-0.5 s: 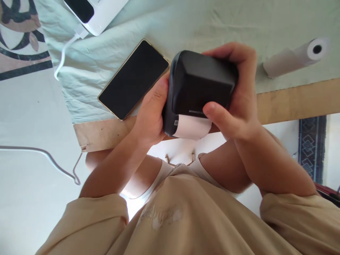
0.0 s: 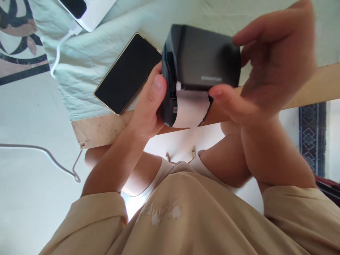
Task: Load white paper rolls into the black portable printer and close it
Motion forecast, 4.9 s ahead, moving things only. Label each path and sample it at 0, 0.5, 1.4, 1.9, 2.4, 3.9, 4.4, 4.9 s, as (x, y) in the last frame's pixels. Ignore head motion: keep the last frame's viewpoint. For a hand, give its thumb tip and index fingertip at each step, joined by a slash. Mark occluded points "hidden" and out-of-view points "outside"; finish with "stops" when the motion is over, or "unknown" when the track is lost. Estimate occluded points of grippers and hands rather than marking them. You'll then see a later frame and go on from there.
black portable printer: (194, 82) (193, 75) (195, 77) (195, 78) (173, 70) (175, 74) (174, 74) (167, 76)
white paper roll with wide black core: (191, 108) (195, 81) (197, 90) (201, 90) (251, 38) (220, 67) stops
white paper roll with narrow core: (291, 41) (291, 41) (291, 41) (291, 41) hidden hidden outside (283, 40)
left hand: (164, 69)/(186, 61) (181, 82)/(183, 62) (182, 83)/(188, 67) (180, 81)/(187, 69) (147, 64)/(169, 67) (154, 72)/(167, 63) (154, 70)/(168, 64) (153, 77)/(160, 70)

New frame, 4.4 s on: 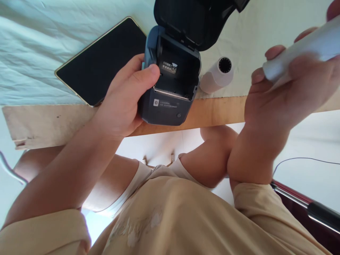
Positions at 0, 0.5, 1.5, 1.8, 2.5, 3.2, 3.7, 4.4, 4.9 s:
black portable printer: (172, 72) (163, 72) (170, 74) (171, 74) (171, 76) (167, 78) (168, 77) (166, 76) (169, 73)
white paper roll with narrow core: (303, 53) (258, 66) (175, 91) (176, 97) (168, 115) (163, 117) (165, 116) (167, 114) (167, 110)
left hand: (156, 61)/(169, 61) (153, 69)/(160, 64) (167, 116)/(153, 35) (163, 115)/(154, 33) (156, 113)/(154, 40) (158, 81)/(166, 58) (160, 80)/(163, 61) (124, 51)/(162, 61) (133, 55)/(163, 52)

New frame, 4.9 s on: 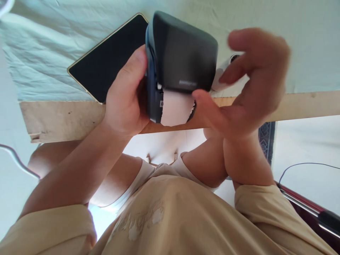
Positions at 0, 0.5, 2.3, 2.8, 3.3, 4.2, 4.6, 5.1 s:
black portable printer: (180, 69) (181, 70) (182, 76) (183, 75) (180, 76) stops
white paper roll with wide black core: (223, 74) (223, 74) (223, 74) (223, 74) (226, 74) (229, 70) (214, 70) (186, 70)
white paper roll with narrow core: (177, 108) (184, 77) (269, 71) (272, 73) stops
left hand: (143, 50)/(174, 47) (167, 78)/(174, 57) (170, 76)/(179, 68) (170, 73)/(180, 70) (168, 77)/(178, 72) (168, 78)/(178, 68) (168, 77)/(179, 67) (167, 77)/(176, 60)
right hand: (200, 99)/(220, 51) (205, 74)/(197, 62) (251, 82)/(271, 62) unknown

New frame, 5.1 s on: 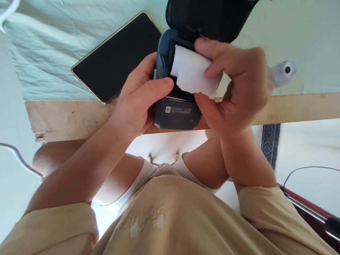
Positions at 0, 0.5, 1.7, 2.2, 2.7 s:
white paper roll with wide black core: (195, 71) (187, 89) (185, 84) (186, 101) (181, 121)
left hand: (173, 78)/(182, 60) (170, 76)/(173, 48) (178, 104)/(171, 42) (179, 106)/(172, 44) (179, 93)/(175, 53)
right hand: (200, 90)/(202, 69) (193, 111)/(192, 107) (194, 107)/(188, 91) (212, 97)/(225, 58) (196, 111)/(215, 39)

